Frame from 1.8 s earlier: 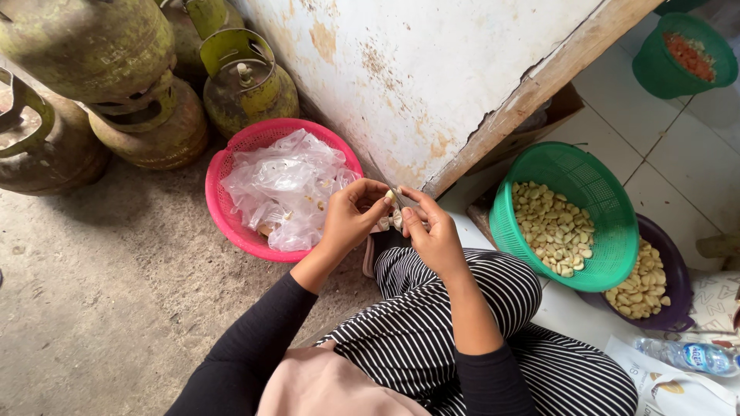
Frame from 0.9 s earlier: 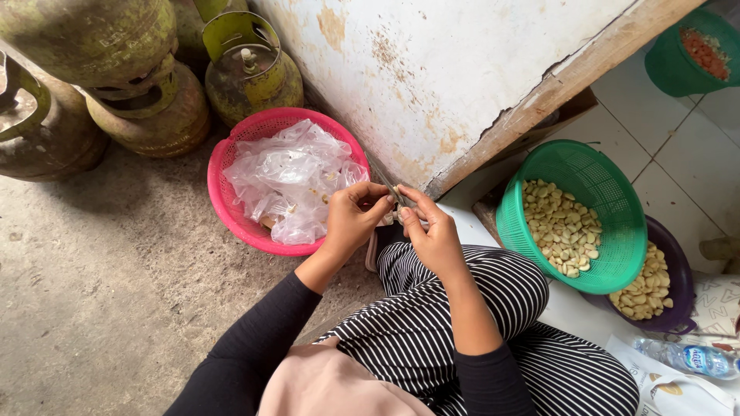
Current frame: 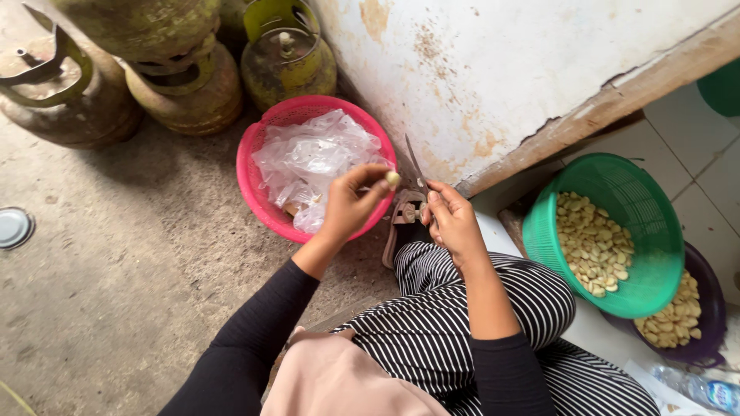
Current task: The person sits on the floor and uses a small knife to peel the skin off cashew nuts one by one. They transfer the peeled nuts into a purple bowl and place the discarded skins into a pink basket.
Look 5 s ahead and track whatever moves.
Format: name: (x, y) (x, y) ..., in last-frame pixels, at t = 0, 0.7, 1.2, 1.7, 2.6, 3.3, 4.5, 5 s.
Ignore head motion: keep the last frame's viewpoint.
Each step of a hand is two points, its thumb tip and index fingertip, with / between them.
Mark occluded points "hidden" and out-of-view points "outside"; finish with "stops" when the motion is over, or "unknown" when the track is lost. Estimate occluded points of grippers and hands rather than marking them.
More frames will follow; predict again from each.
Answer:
small knife with brown handle: (423, 185) (407, 152) (525, 179) (699, 325) (711, 331) (681, 280) (655, 277) (645, 271)
pale yellow nut: (393, 178) (363, 164) (488, 184) (659, 315) hidden hidden hidden hidden
pale yellow nut: hidden hidden hidden hidden hidden (667, 264) (652, 266) (645, 268)
left hand: (387, 183)/(390, 172) (360, 168)/(361, 160) (476, 180)/(476, 174) (604, 236)/(591, 235) (562, 232)/(569, 229) (663, 273)/(668, 261) (656, 274)/(653, 264) (644, 276)/(643, 263)
right hand: (431, 194)/(422, 183) (382, 160)/(392, 169) (495, 186)/(496, 186) (667, 318)/(667, 320) (696, 327)/(706, 323) (685, 305)/(683, 285) (654, 289)/(659, 271) (646, 283)/(644, 275)

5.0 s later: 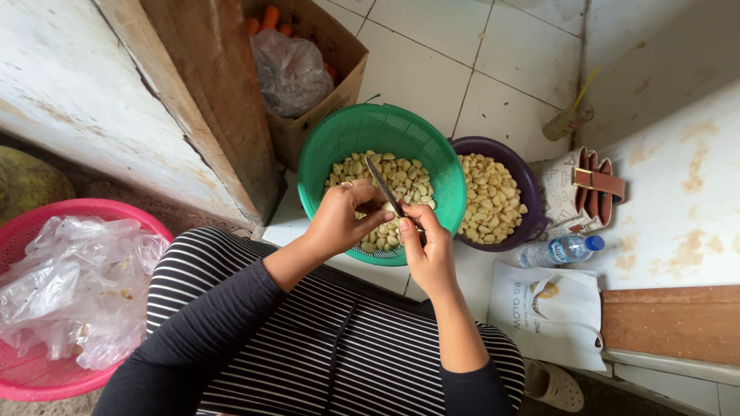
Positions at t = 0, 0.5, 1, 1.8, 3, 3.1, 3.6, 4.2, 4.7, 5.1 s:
small knife with brown handle: (398, 208) (368, 179) (145, 259) (74, 339) (541, 209) (535, 215) (519, 222) (514, 227) (508, 224) (496, 220)
pale yellow nut: (390, 209) (355, 200) (17, 354) (35, 377) (520, 211) hidden hidden hidden hidden hidden
pale yellow nut: hidden hidden hidden hidden hidden hidden hidden hidden (429, 171) (465, 194)
left hand: (392, 217)/(387, 205) (350, 213)/(350, 189) (20, 368)/(4, 336) (31, 391)/(35, 372) (382, 182)/(376, 190) (391, 174)/(382, 176) (353, 170)/(354, 167) (401, 185)/(408, 180) (424, 170)/(430, 170) (460, 190)/(468, 198)
right hand: (402, 220)/(401, 211) (373, 198)/(372, 199) (142, 279)/(132, 272) (45, 374)/(47, 345) (520, 215)/(525, 210) (516, 217)/(521, 213) (506, 227)/(513, 219) (502, 232)/(512, 219) (498, 232)/(505, 219) (474, 230)/(481, 218)

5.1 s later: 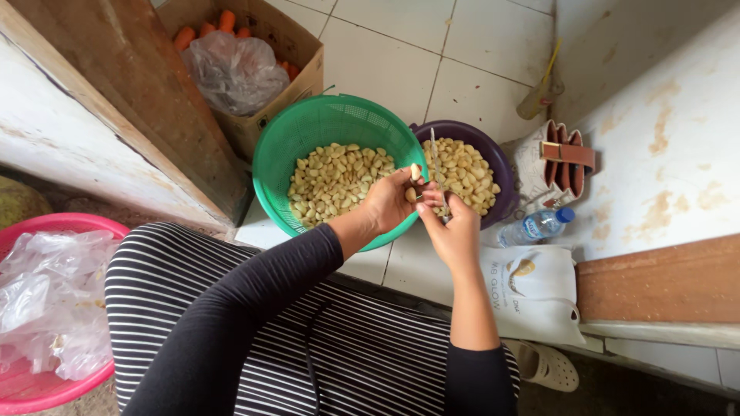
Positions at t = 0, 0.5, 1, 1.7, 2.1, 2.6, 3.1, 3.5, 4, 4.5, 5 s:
small knife with brown handle: (442, 193) (435, 195) (494, 195) (383, 194) (381, 205) (376, 204) (369, 196) (371, 196) (408, 200) (392, 193) (409, 200)
pale yellow nut: (415, 172) (414, 178) (373, 184) (377, 193) (374, 193) (373, 196) (368, 199) (370, 202) (391, 209) (370, 195) (378, 203)
left hand: (410, 168)/(418, 176) (408, 177)/(415, 182) (360, 181)/(370, 177) (369, 193)/(378, 185) (364, 192)/(371, 189) (364, 195)/(371, 193) (363, 198)/(367, 195) (363, 201)/(368, 198) (385, 208)/(388, 203) (366, 195)/(366, 193) (372, 205)/(371, 204)
right hand: (421, 206)/(428, 193) (420, 204)/(424, 197) (473, 200)/(483, 196) (393, 208)/(385, 187) (384, 212)/(380, 187) (379, 211)/(377, 192) (376, 208)/(376, 201) (375, 206)/(377, 205) (413, 202)/(418, 191) (396, 199)/(392, 201) (384, 200)/(389, 211)

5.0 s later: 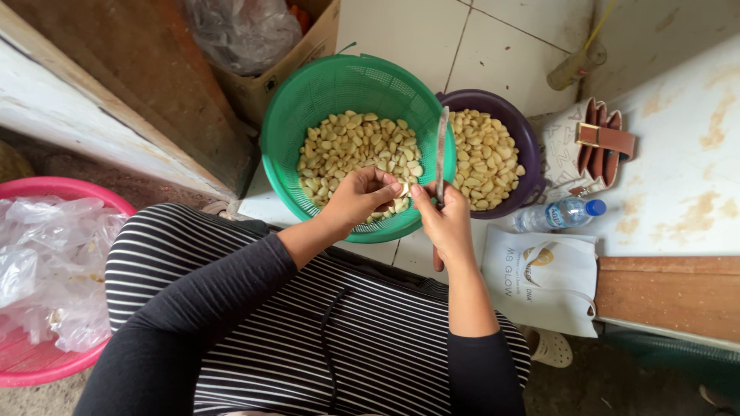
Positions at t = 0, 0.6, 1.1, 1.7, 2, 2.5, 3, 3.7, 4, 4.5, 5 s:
small knife with brown handle: (439, 187) (538, 182) (488, 161) (481, 158) (495, 160) (505, 156) (451, 226) (420, 233) (401, 241) (585, 354) (408, 262)
pale yellow nut: (404, 187) (508, 181) hidden hidden hidden hidden hidden hidden hidden hidden hidden
yellowish nut with blemish: hidden hidden hidden hidden hidden (480, 150) (414, 225) (399, 214) (406, 212) (407, 209) (410, 226)
left hand: (396, 188)/(395, 186) (389, 181)/(395, 194) (376, 179)/(375, 174) (376, 175)/(375, 175) (376, 181)/(376, 181) (388, 198)/(392, 192) (406, 239)/(410, 223) (392, 223)/(401, 207) (390, 224)/(401, 204) (396, 220)/(403, 208) (398, 238)/(403, 221)
right hand: (413, 186)/(415, 196) (511, 180)/(513, 178) (483, 165)/(491, 158) (490, 166)/(486, 158) (488, 163)/(492, 155) (479, 157)/(477, 144) (414, 234)/(421, 218) (427, 262)/(426, 220) (403, 260)/(416, 215) (530, 344)/(554, 281) (405, 270)/(423, 228)

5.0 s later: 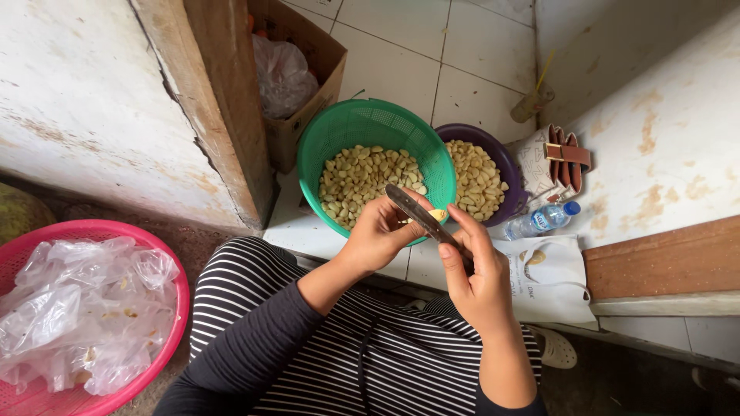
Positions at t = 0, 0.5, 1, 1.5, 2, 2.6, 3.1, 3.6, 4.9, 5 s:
small knife with brown handle: (444, 237) (438, 230) (440, 227) (450, 230) (381, 258) (97, 298) (223, 257) (528, 201) (505, 173) (505, 169)
yellowish nut with blemish: (437, 215) (437, 214) (437, 226) (442, 243) (322, 248) (114, 326) (201, 279) (505, 194) hidden hidden
left hand: (428, 225)/(431, 212) (429, 225)/(434, 213) (432, 229)/(431, 221) (438, 248)/(440, 237) (308, 256)/(322, 239) (118, 333)/(109, 326) (213, 280)/(203, 268) (374, 186)/(370, 181) (399, 208)/(392, 194) (403, 201)/(397, 196)
right hand: (442, 244)/(453, 208) (441, 242)/(446, 211) (442, 241)/(448, 225) (455, 241)/(454, 239) (387, 248)/(374, 251) (81, 295)/(77, 271) (201, 282)/(209, 266) (505, 196)/(508, 191) (491, 172)/(494, 167) (491, 171)/(493, 164)

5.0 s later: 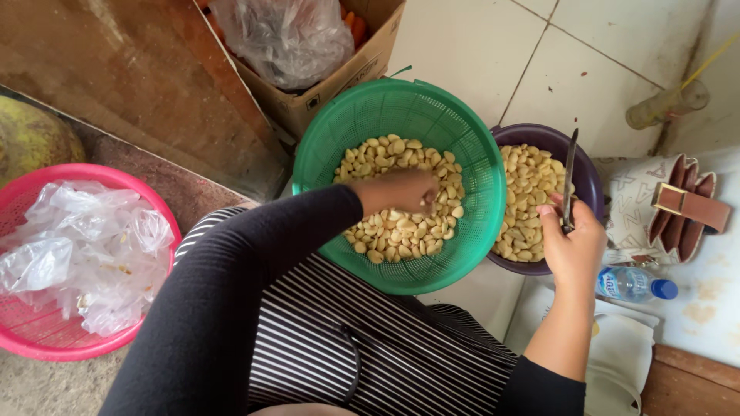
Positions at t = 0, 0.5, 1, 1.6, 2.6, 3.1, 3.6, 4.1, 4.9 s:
small knife with brown handle: (568, 211) (569, 215) (563, 211) (562, 213) (494, 252) (295, 327) (285, 330) (277, 329) (282, 314)
pale nut with dark tip: hidden hidden hidden hidden (435, 199) (316, 268) (307, 266) (308, 259) (307, 273)
left hand: (427, 206)/(423, 196) (421, 185)/(417, 156) (430, 153)/(431, 151) (426, 168)/(420, 162) (424, 201)/(428, 196) (306, 279)/(319, 251) (294, 276)/(306, 251) (293, 272)/(309, 247) (290, 278)/(307, 263)
right hand: (546, 209)/(554, 199) (549, 214)/(559, 204) (546, 208)/(555, 196) (545, 214)/(554, 200) (499, 252)/(483, 229) (308, 351)/(304, 308) (288, 345)/(286, 302) (278, 340)/(275, 306) (287, 331)/(288, 302)

